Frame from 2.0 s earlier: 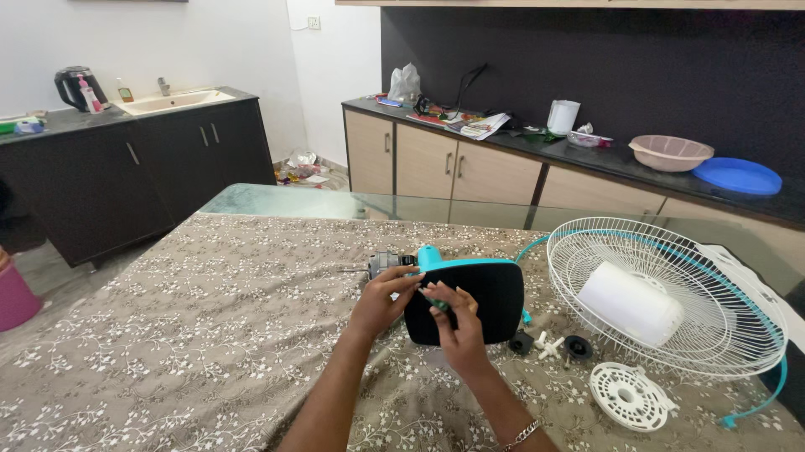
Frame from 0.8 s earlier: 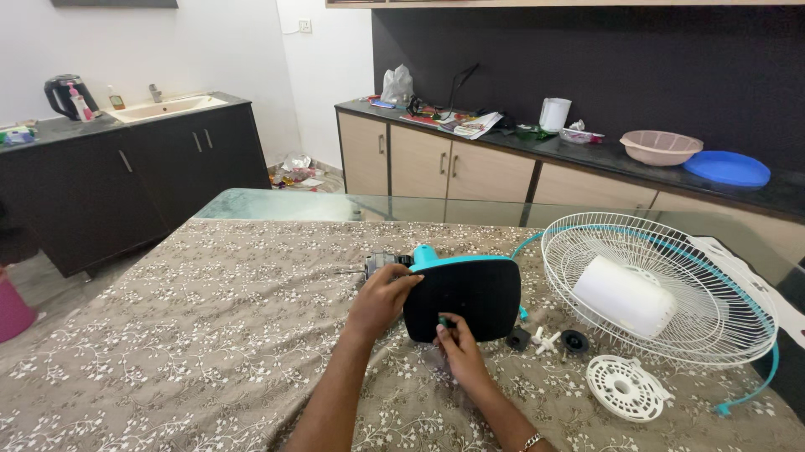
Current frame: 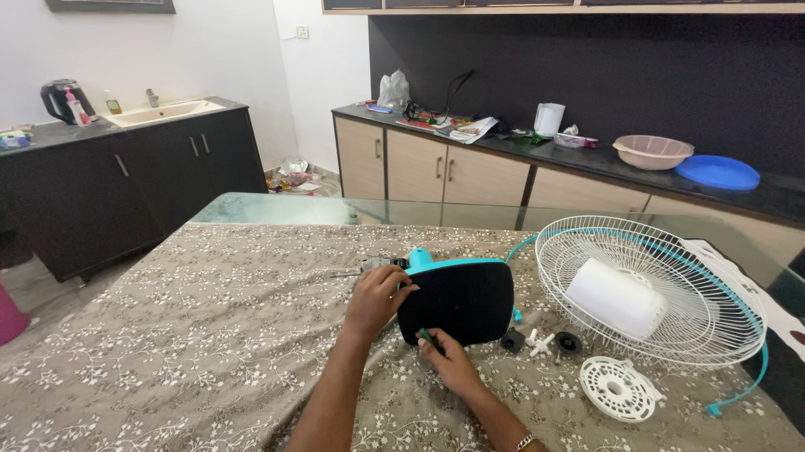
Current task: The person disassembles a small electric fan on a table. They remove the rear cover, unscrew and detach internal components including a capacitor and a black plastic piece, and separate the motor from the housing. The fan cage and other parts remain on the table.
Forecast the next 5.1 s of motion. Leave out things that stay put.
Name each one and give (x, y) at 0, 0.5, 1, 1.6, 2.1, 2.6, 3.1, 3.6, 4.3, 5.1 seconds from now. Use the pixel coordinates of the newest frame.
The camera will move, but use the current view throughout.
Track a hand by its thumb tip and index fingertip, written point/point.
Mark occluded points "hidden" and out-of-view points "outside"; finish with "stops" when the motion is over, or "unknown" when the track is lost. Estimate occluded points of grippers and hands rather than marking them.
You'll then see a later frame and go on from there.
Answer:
green-handled screwdriver: (426, 336) (426, 336) (474, 320) (531, 359) (535, 387) (545, 365) (513, 315) (508, 317) stops
left hand: (416, 288)/(408, 281) (415, 288)/(409, 281) (454, 326)/(449, 319) (461, 313)/(440, 296) (420, 314)/(392, 294) (406, 310)/(393, 297) (398, 310)/(390, 311) (407, 315)/(386, 313) (408, 311)/(387, 309) (416, 324)/(389, 315)
right hand: (422, 342)/(418, 342) (421, 342)/(418, 343) (456, 319)/(449, 315) (513, 367)/(511, 361) (525, 397)/(520, 387) (531, 366)/(530, 360) (488, 317)/(508, 307) (482, 320)/(504, 316) (482, 321)/(508, 317) (480, 327)/(509, 322)

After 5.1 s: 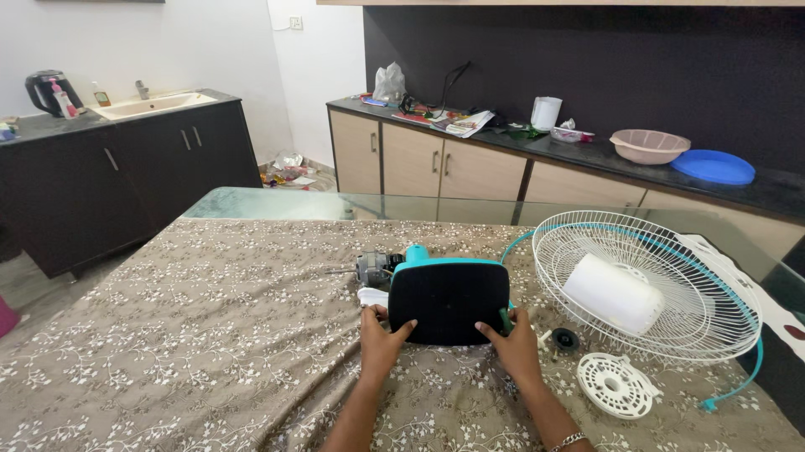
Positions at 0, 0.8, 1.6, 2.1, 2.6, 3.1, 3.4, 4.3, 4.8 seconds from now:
green-handled screwdriver: (507, 320) (520, 321) (537, 321) (540, 319) (533, 316) (491, 325) (477, 334) (449, 315) (451, 313)
black plastic base cover: (449, 304) (444, 307) (265, 322) (259, 377) stops
teal fan base with motor: (441, 260) (454, 279) (454, 279) (454, 279) (454, 279) (470, 305) (469, 297) stops
left hand: (413, 322)/(386, 313) (409, 310)/(400, 300) (241, 375)/(246, 357) (269, 434)/(266, 405) (383, 337)/(375, 314) (457, 305)/(462, 276) (436, 306)/(448, 284) (434, 300)/(442, 291) (438, 301)/(442, 292)
right hand: (478, 325)/(507, 319) (491, 318)/(512, 320) (526, 308)/(519, 317) (534, 310)/(518, 318) (524, 308)/(523, 305) (497, 323)/(486, 311) (484, 325)/(468, 325) (453, 318)/(441, 316) (454, 316)/(442, 312)

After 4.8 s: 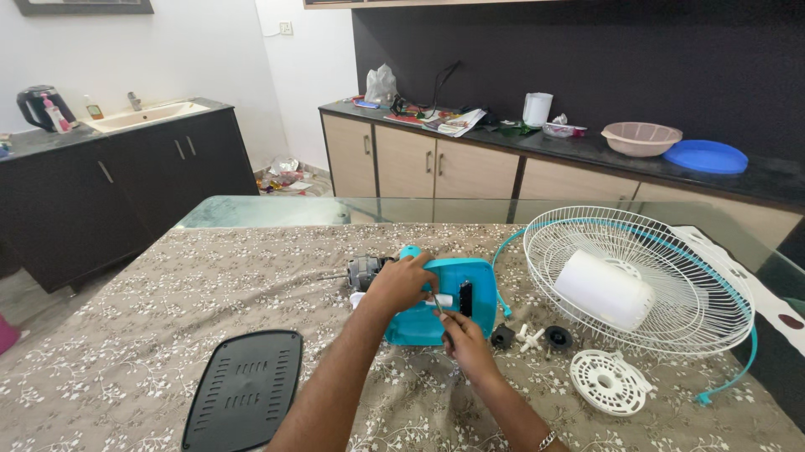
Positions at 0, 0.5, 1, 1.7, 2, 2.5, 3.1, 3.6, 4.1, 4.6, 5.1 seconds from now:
right hand: (444, 316)/(433, 313) (444, 319)/(444, 313) (431, 324)/(440, 307) (440, 333)/(433, 316) (442, 335)/(430, 318) (437, 343)/(423, 328) (436, 347)/(426, 335) (439, 346)/(427, 333) stops

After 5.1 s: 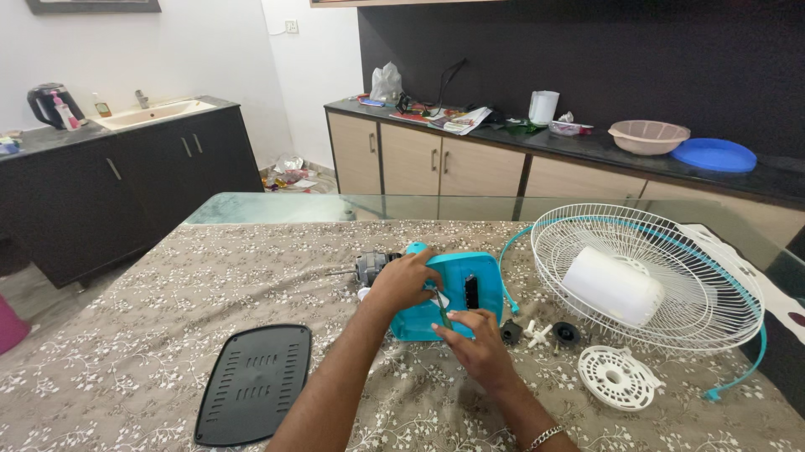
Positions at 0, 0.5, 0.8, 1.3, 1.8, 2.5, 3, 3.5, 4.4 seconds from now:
green-handled screwdriver: (444, 315) (444, 315) (444, 308) (443, 306) (442, 306) (462, 326) (446, 338) (443, 338) (450, 318)
right hand: (447, 337)/(437, 326) (445, 342)/(435, 328) (449, 339)/(439, 328) (448, 338)/(439, 326) (448, 338)/(432, 326) (454, 327)/(454, 314) (437, 340)/(440, 326) (435, 344)/(439, 329) (444, 322)/(449, 301)

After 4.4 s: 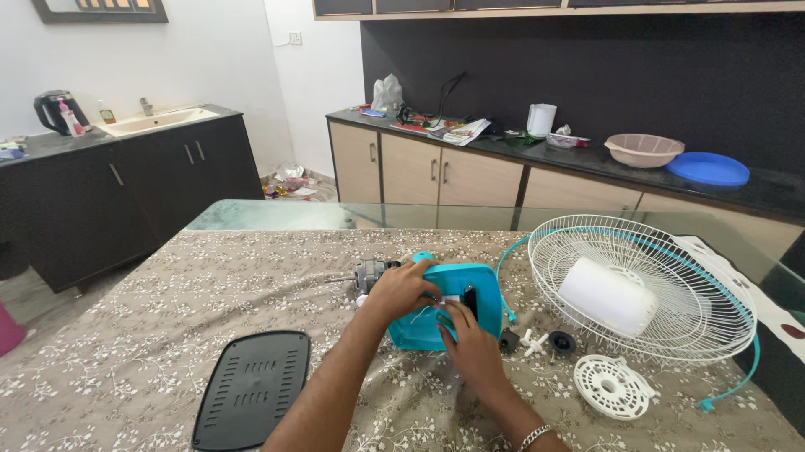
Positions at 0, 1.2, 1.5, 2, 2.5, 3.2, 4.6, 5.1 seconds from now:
green-handled screwdriver: (447, 324) (441, 348) (428, 364) (506, 342) (524, 362) (524, 373) stops
white capacitor with wires: (450, 301) (431, 350) (421, 361) (424, 368) stops
left hand: (433, 307)/(437, 300) (405, 322)/(403, 309) (395, 328)/(393, 320) (447, 363)/(450, 355) (486, 382)/(490, 377) (484, 383)/(487, 376) (484, 383)/(488, 375) (522, 406)/(516, 397)
right hand: (441, 328)/(446, 307) (427, 358)/(434, 342) (423, 375)/(427, 358) (495, 343)/(491, 336) (522, 374)/(527, 349) (525, 415)/(511, 398) (536, 354)/(527, 352) (533, 368)/(531, 375)

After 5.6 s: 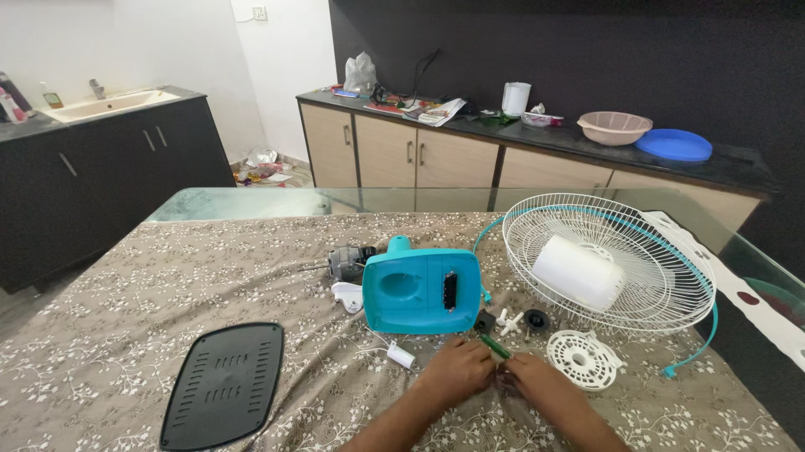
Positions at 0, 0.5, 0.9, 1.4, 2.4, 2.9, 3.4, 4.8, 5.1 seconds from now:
black plastic base cover: (224, 384) (224, 384) (224, 384) (224, 384) (224, 384) (229, 381) (250, 379) (259, 378) (259, 378)
white capacitor with wires: (401, 357) (401, 357) hidden hidden (356, 355) (385, 357) (386, 355) hidden hidden
bunch of small screws: hidden (483, 345) (431, 338) (373, 348) (306, 346) (271, 346) stops
left hand: (494, 376)/(488, 367) (474, 348)/(472, 338) (400, 309)/(417, 305) (364, 329)/(388, 314) (279, 311)/(272, 318) (214, 335)/(192, 332) (210, 350)/(204, 337) (425, 346)/(424, 335) (425, 358)/(419, 339)
right hand: (509, 382)/(506, 375) (494, 327)/(487, 335) (449, 315)/(431, 318) (406, 305)/(386, 313) (359, 366)/(364, 369) (384, 338)/(389, 341) (399, 362)/(410, 347) (452, 359)/(456, 352) (449, 342)/(453, 340)

